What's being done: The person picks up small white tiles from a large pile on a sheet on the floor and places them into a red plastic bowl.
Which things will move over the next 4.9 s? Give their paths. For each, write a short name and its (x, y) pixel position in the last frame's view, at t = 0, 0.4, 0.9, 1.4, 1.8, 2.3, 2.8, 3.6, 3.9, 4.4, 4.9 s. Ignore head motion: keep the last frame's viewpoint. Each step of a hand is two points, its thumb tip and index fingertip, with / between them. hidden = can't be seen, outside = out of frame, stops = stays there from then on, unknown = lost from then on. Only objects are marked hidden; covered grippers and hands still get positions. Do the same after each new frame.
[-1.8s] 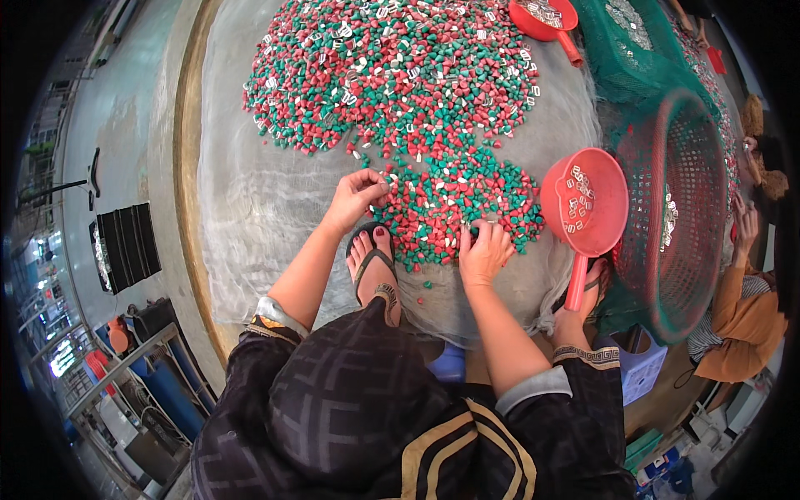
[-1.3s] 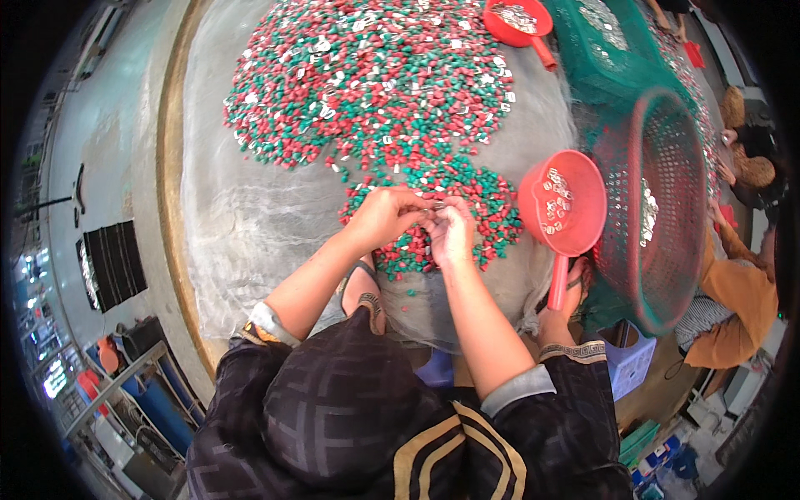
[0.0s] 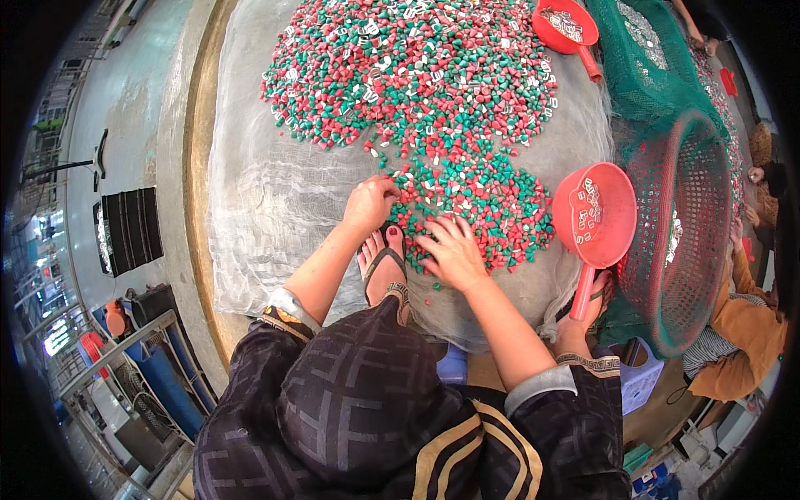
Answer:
bunch of small white buckle tiles: hidden hidden hidden hidden hidden hidden (493, 188) (441, 222) (447, 207) (418, 218) (428, 213)
small white buckle tile: hidden hidden hidden hidden hidden (391, 173) (391, 173) (391, 173) (391, 173) (390, 175) (399, 189)
left hand: (391, 198)/(394, 192) (411, 216)/(422, 187) (448, 200)/(470, 181) (327, 128)/(324, 101) (404, 201)/(427, 182) (440, 214)/(438, 205) (415, 185)/(419, 184) (424, 206)/(424, 200) (402, 207)/(402, 200) (393, 181)/(389, 170) (403, 187)/(402, 182)
right hand: (431, 250)/(429, 235) (515, 208)/(524, 198) (468, 222)/(477, 202) (459, 223)/(459, 207) (520, 205)/(530, 192) (486, 213)/(493, 210) (502, 186)/(502, 185) (454, 192)/(441, 210) (445, 206)/(450, 220) (423, 223)/(425, 218) (431, 209)/(428, 211)

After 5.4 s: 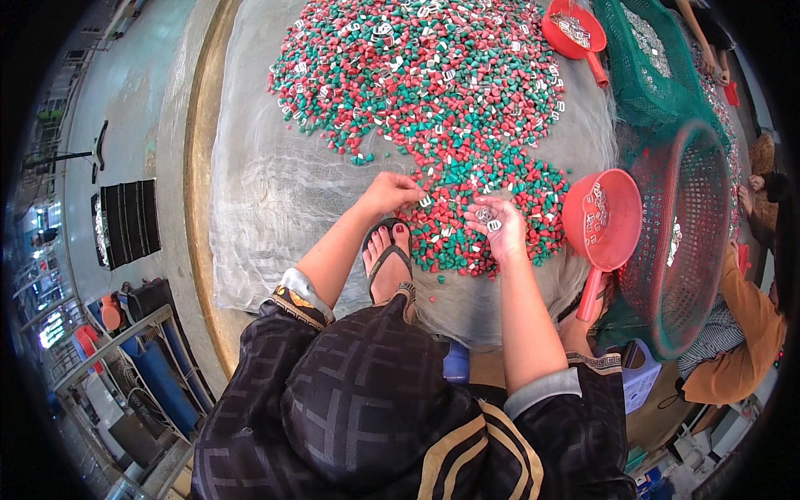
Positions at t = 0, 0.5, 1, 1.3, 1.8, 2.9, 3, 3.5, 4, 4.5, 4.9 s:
bunch of small white buckle tiles: (489, 220) (462, 210) (464, 211) (448, 216) (490, 206) (477, 217) (479, 217) (474, 212) (491, 193) (507, 186) (510, 181)
left hand: (423, 196)/(418, 196) (425, 219)/(422, 214) (424, 218)/(420, 216) (442, 211)/(437, 210) (430, 235)/(433, 222) (443, 202)/(441, 199) (442, 199)/(441, 198) (485, 166)/(486, 163) (582, 123)/(568, 124) (511, 180)/(514, 177) (516, 175)/(516, 169)
right hand: (494, 201)/(481, 198) (465, 210)/(464, 214) (467, 210)/(467, 212) (451, 218)/(453, 219) (486, 208)/(486, 209) (477, 219)/(478, 220) (479, 218)/(480, 219) (474, 215)/(474, 216) (494, 195)/(492, 198) (513, 186)/(506, 186) (517, 180)/(510, 174)

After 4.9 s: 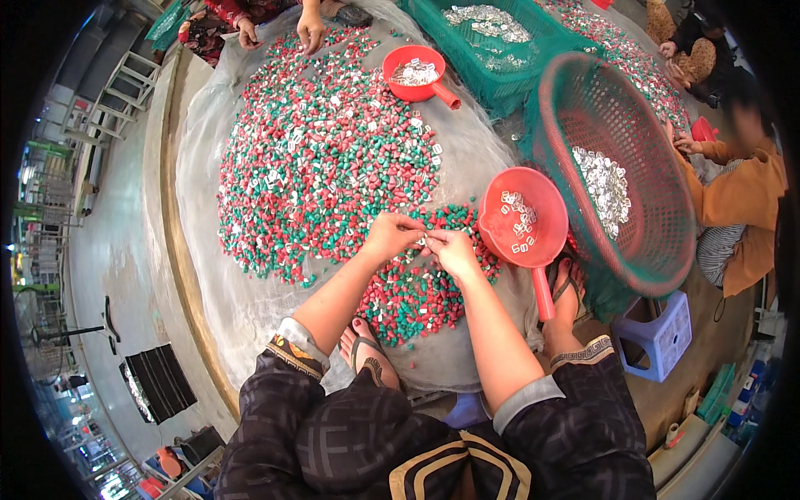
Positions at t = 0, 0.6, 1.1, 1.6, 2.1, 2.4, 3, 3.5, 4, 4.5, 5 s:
bunch of small white buckle tiles: (422, 241) (460, 241) (454, 230) (479, 219) hidden hidden hidden hidden hidden hidden hidden
left hand: (422, 235)/(423, 229) (395, 99)/(390, 97) (360, 157)/(361, 154) (367, 172)/(369, 169) (362, 196)/(365, 190) (369, 220)/(369, 212) (349, 281)/(347, 266) (390, 268)/(389, 240) (358, 270)/(373, 247) (381, 310)/(377, 301) (366, 294)/(369, 296)
right hand: (428, 237)/(422, 235) (462, 206)/(437, 221) (496, 193)/(441, 193) (513, 184)/(469, 184) (624, 154)/(630, 149) (499, 162)/(496, 156) (441, 276)/(440, 263) (404, 318)/(399, 292) (426, 277)/(429, 252) (394, 298)/(388, 287) (399, 302)/(393, 292)

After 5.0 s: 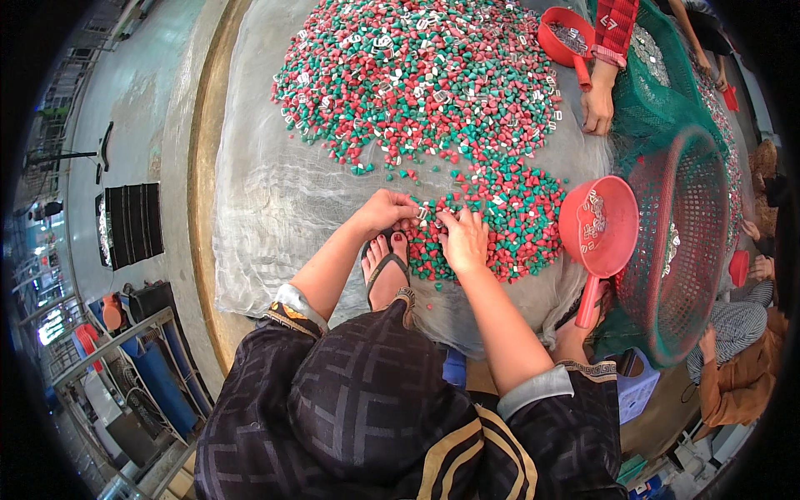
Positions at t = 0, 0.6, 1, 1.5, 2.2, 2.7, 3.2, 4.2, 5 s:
small white buckle tile: (422, 214) (469, 211) (549, 201) (589, 202) hidden hidden hidden hidden hidden
left hand: (418, 211)/(418, 214) (485, 154)/(479, 160) (534, 108)/(528, 112) (397, 166)/(398, 158) (424, 200)/(453, 188) (434, 215)/(436, 206) (419, 199)/(419, 191) (413, 224)/(414, 214) (397, 164)/(391, 158)
right hand: (444, 235)/(444, 222) (462, 216)/(469, 206) (543, 191)/(550, 185) (573, 195)/(589, 192) (471, 223)/(475, 207) (455, 220)/(454, 209) (468, 213)/(474, 197) (583, 180)/(571, 186) (478, 196)/(480, 188)

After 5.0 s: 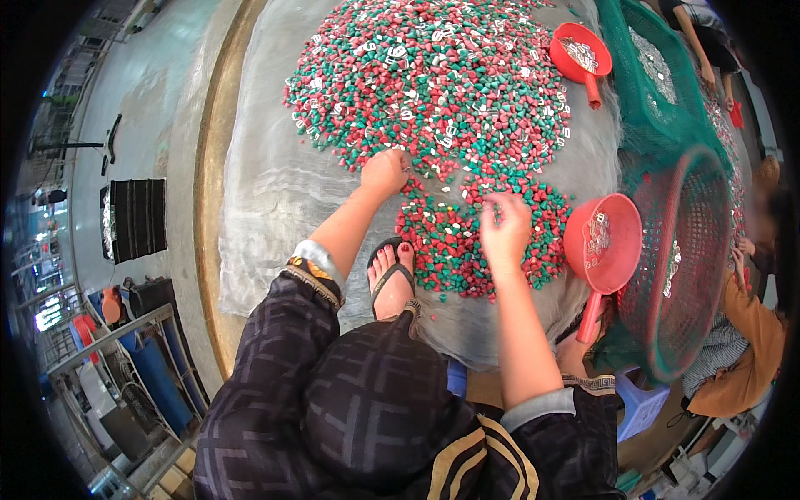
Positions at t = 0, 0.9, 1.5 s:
small white buckle tile: hidden (577, 203) (577, 220)
left hand: (405, 175)/(400, 168) (466, 214)/(482, 195) (499, 233)/(508, 219)
right hand: (485, 210)/(487, 202) (601, 185)/(568, 175) (604, 194)/(561, 194)

